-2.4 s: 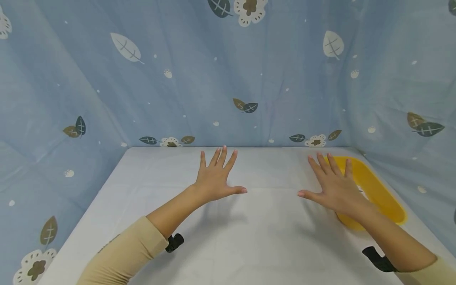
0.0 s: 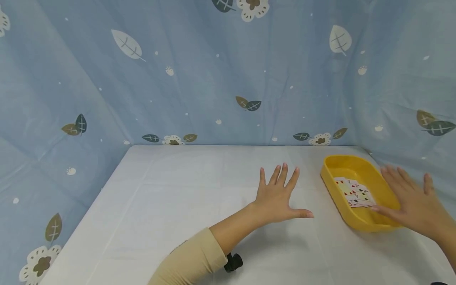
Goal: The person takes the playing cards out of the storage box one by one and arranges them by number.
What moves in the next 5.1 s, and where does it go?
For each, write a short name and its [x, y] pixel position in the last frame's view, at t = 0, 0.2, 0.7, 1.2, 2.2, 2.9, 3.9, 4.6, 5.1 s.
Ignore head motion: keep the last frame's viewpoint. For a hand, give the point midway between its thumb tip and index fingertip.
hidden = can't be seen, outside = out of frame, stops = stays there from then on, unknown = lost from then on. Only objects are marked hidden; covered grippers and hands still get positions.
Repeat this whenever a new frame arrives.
yellow plastic storage box: [360, 192] [360, 192] [360, 192] [360, 192] [353, 189] [345, 186] [333, 183] [320, 179] [312, 179]
four of hearts playing card: [345, 188] [345, 188] [345, 188] [345, 188] [340, 185] [334, 184] [323, 180] [310, 178] [303, 177]
left hand: [307, 192] [313, 194] [334, 201] [346, 204] [348, 202] [338, 199] [323, 190] [309, 188] [300, 188]
right hand: [377, 189] [382, 192] [391, 198] [393, 204] [392, 207] [385, 206] [369, 198] [354, 198] [345, 197]

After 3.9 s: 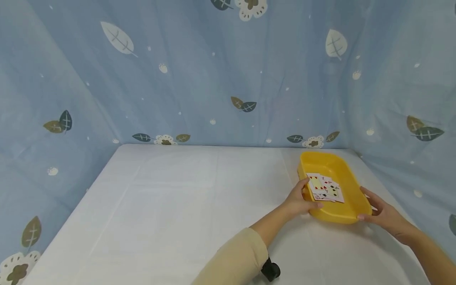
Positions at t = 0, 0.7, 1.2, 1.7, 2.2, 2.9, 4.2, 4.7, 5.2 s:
yellow plastic storage box: [333, 188] [321, 185] [313, 185] [304, 184] [295, 184] [285, 185] [267, 187] [261, 192] [258, 195]
four of hearts playing card: [318, 183] [305, 181] [298, 180] [290, 180] [282, 180] [273, 181] [256, 184] [250, 188] [249, 190]
four of spades playing card: hidden [315, 190] [309, 189] [301, 189] [293, 189] [285, 190] [269, 192] [264, 196] [262, 200]
left hand: [317, 192] [304, 191] [294, 190] [286, 191] [276, 192] [264, 193] [244, 197] [236, 201] [233, 205]
right hand: [361, 201] [347, 201] [338, 200] [328, 199] [318, 198] [305, 197] [287, 199] [280, 204] [279, 208]

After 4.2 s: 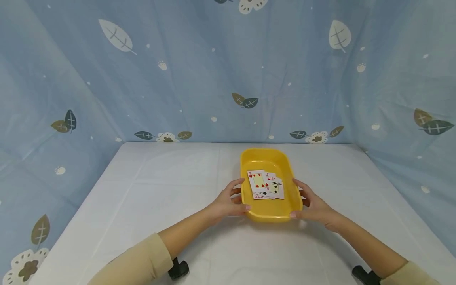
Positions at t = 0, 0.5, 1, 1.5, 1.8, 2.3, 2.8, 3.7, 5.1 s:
yellow plastic storage box: [269, 184] [263, 190] [260, 192] [259, 195] stops
four of hearts playing card: [258, 181] [252, 185] [250, 187] [250, 189] [248, 189] stops
four of spades playing card: [271, 189] [266, 194] [264, 197] [264, 199] [262, 199] stops
left hand: [246, 194] [238, 199] [235, 203] [234, 205] [233, 205] [232, 204] [232, 204] [222, 185] [248, 174]
right hand: [290, 196] [283, 201] [281, 206] [282, 209] [281, 207] stops

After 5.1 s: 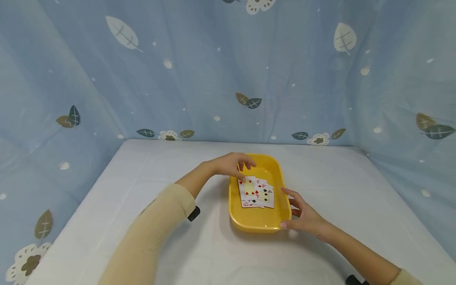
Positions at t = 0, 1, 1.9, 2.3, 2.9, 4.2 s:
four of hearts playing card: [249, 188] [250, 188] [251, 186] [253, 180] [248, 165] [210, 160]
left hand: [250, 174] [253, 185] [254, 182] [257, 174] [249, 158] [208, 151]

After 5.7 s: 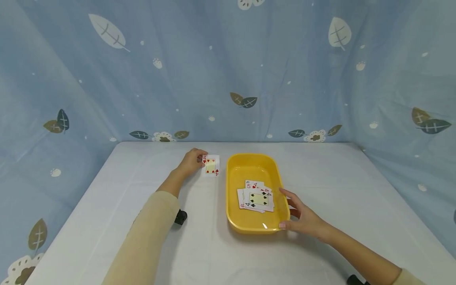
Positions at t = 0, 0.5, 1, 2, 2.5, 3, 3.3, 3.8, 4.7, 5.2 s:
left hand: [203, 159] [202, 160] [205, 156] [225, 169] [247, 182] [266, 192] [268, 194] [267, 201] [260, 203] [263, 199]

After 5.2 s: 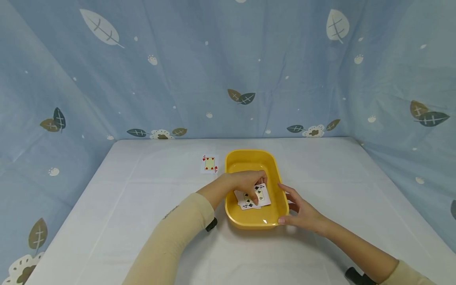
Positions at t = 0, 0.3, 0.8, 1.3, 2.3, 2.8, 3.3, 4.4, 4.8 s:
four of spades playing card: [255, 197] [256, 198] [257, 195] [259, 190] [252, 167] [239, 159] [221, 152] [191, 155] [188, 160]
left hand: [262, 196] [262, 194] [262, 188] [259, 183] [247, 159] [232, 152] [214, 145] [183, 148] [181, 152]

